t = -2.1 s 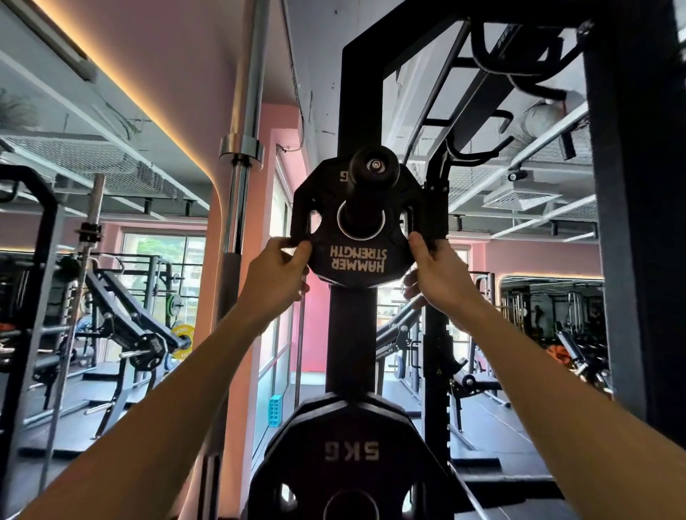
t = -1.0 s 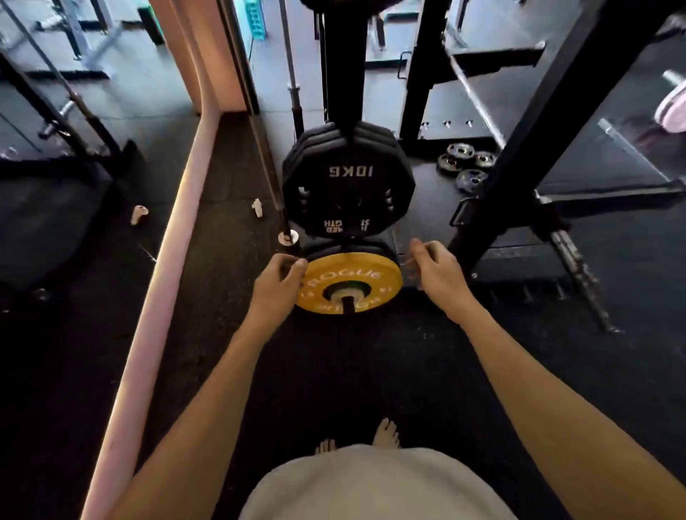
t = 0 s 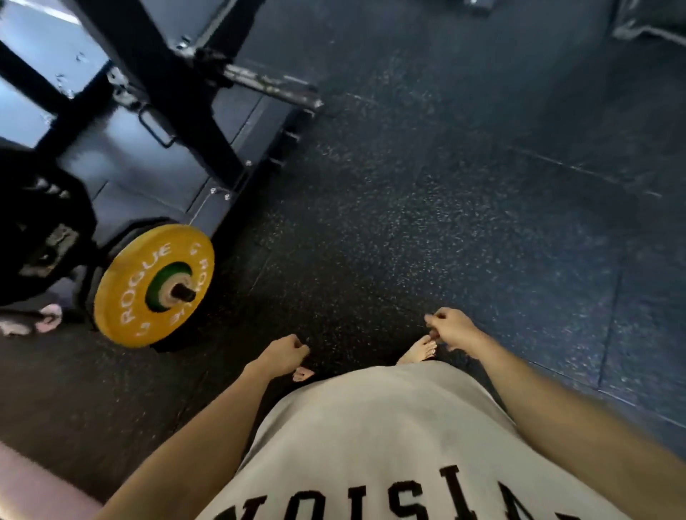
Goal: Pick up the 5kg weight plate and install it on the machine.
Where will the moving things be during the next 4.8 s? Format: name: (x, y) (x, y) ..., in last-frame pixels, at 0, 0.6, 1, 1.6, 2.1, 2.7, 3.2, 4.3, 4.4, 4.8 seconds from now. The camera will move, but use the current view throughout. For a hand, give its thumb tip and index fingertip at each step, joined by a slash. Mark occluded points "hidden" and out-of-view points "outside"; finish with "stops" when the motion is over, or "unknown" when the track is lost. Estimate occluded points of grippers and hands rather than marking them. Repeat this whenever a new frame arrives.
left hand: (307, 346)/(303, 350) (436, 231)/(426, 239) (482, 130)/(472, 138) (500, 23)/(489, 34) outside outside outside outside outside (162, 30)/(166, 36)
right hand: (427, 317)/(428, 327) (551, 269)/(548, 278) (600, 162)/(600, 168) (600, 33)/(605, 33) outside outside outside outside outside (171, 6)/(177, 4)

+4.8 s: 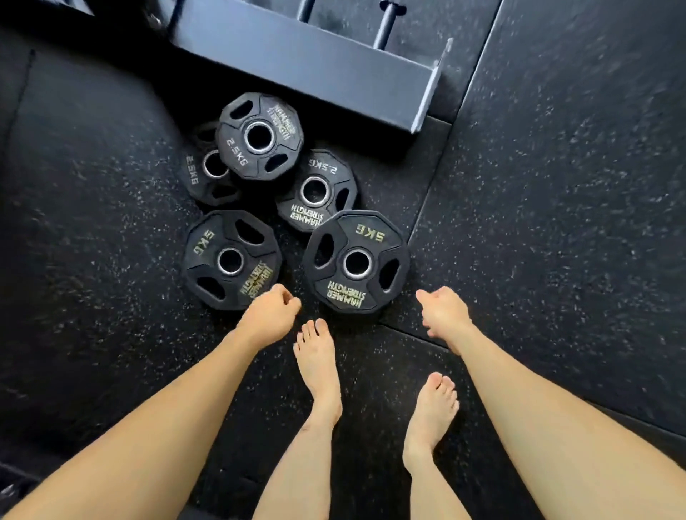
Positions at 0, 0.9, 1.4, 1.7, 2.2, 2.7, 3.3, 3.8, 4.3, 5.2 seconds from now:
black 5kg weight plate: (357, 263) (361, 279) (382, 397) hidden hidden hidden hidden hidden hidden hidden
left hand: (296, 296)/(289, 300) (322, 280)/(317, 273) (227, 420)/(211, 355) unknown
right hand: (417, 287)/(424, 304) (403, 286)/(420, 284) (588, 464)/(604, 369) unknown

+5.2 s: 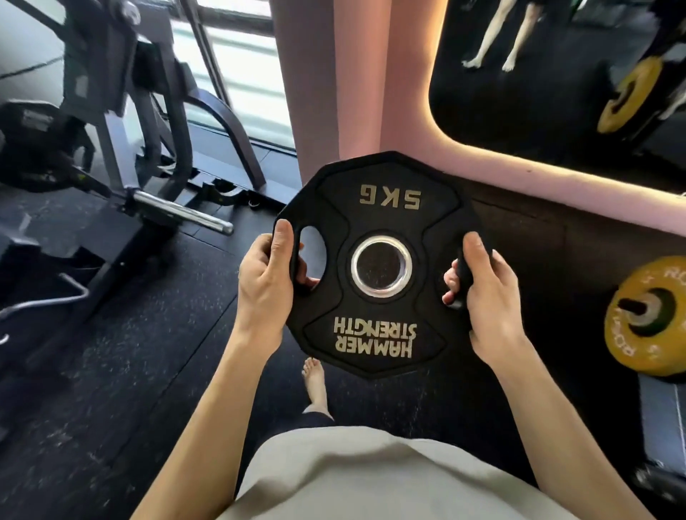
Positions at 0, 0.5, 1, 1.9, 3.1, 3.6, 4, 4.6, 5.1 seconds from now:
black 5kg weight plate: (381, 266) (375, 121) (485, 63) outside outside outside outside outside outside
left hand: (284, 218)/(300, 252) (323, 64)/(329, 90) (453, 6)/(455, 25) outside outside outside outside outside outside
right hand: (471, 233)/(458, 262) (440, 93)/(430, 114) (540, 32)/(527, 54) outside outside outside outside outside outside

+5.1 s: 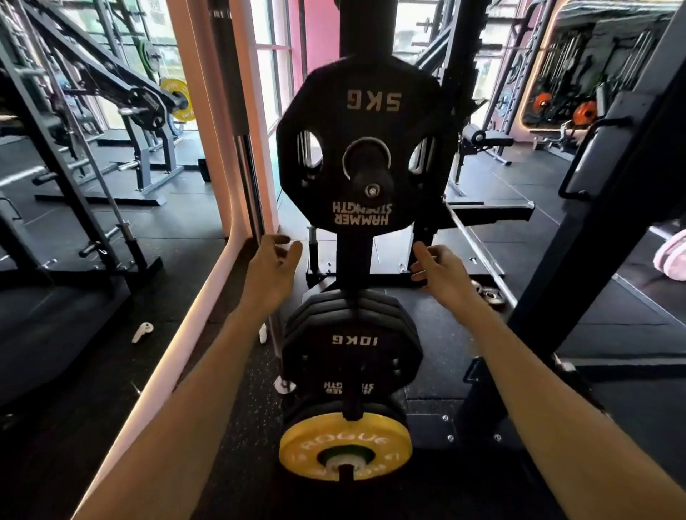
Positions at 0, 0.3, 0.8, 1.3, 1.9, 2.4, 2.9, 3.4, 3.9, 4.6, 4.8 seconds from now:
left hand: (299, 246)/(292, 247) (297, 372)/(292, 375) outside outside outside outside outside outside outside outside outside
right hand: (416, 248)/(416, 263) (417, 356)/(420, 370) outside outside unknown

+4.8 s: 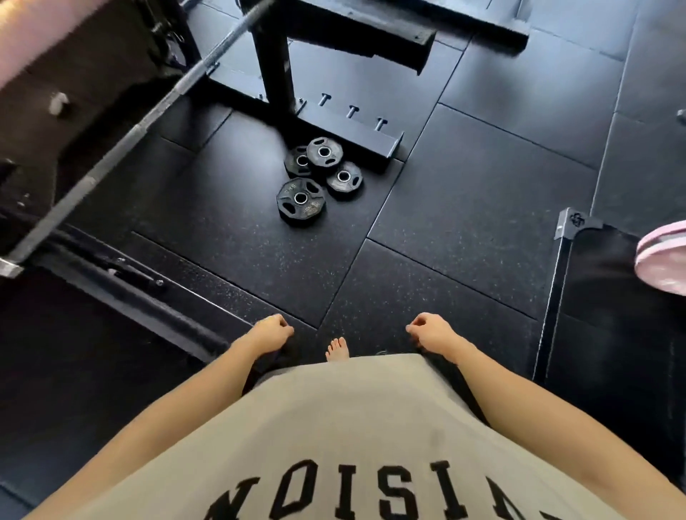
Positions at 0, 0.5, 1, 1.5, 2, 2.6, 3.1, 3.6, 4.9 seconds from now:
black 5kg weight plate: (301, 199) (301, 199) (301, 199) (301, 199) (301, 202) (305, 201) (300, 160) (279, 41) (399, 89)
left hand: (291, 323)/(286, 328) (285, 222)/(284, 229) (275, 183)/(275, 190) (283, 203)/(280, 208) (286, 212)/(274, 212) (291, 208)/(288, 212) (279, 162)/(274, 163) (232, 33)/(236, 44) (486, 145)/(470, 148)
right hand: (406, 321)/(407, 324) (374, 186)/(375, 189) (347, 132)/(349, 133) (320, 169)/(324, 173) (312, 190)/(317, 185) (321, 191)/(324, 186) (321, 153)/(321, 152) (304, 27)/(307, 33) (316, 14)/(326, 34)

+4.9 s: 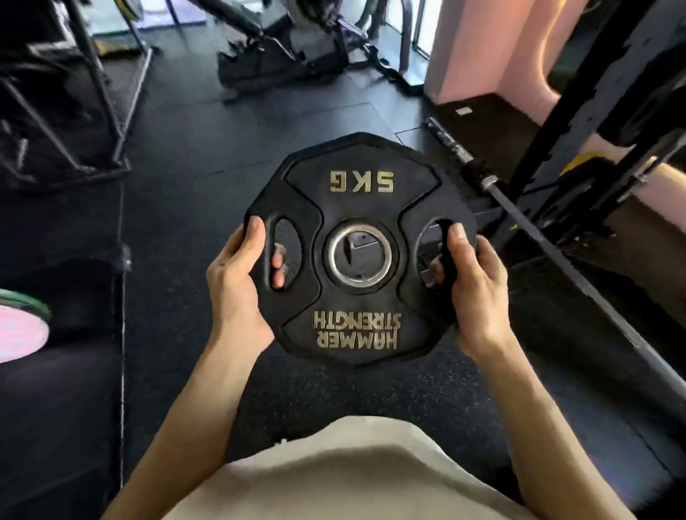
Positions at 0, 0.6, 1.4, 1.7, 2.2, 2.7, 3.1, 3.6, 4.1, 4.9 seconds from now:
black 5kg weight plate: (360, 254) (143, 163) (162, 22) outside outside outside outside outside outside outside
left hand: (262, 220)/(274, 237) (56, 148)/(70, 161) (121, 8)/(128, 18) outside outside outside outside outside outside outside
right hand: (453, 225)/(450, 248) (205, 129)/(211, 154) outside/(199, 19) outside outside outside outside outside outside outside

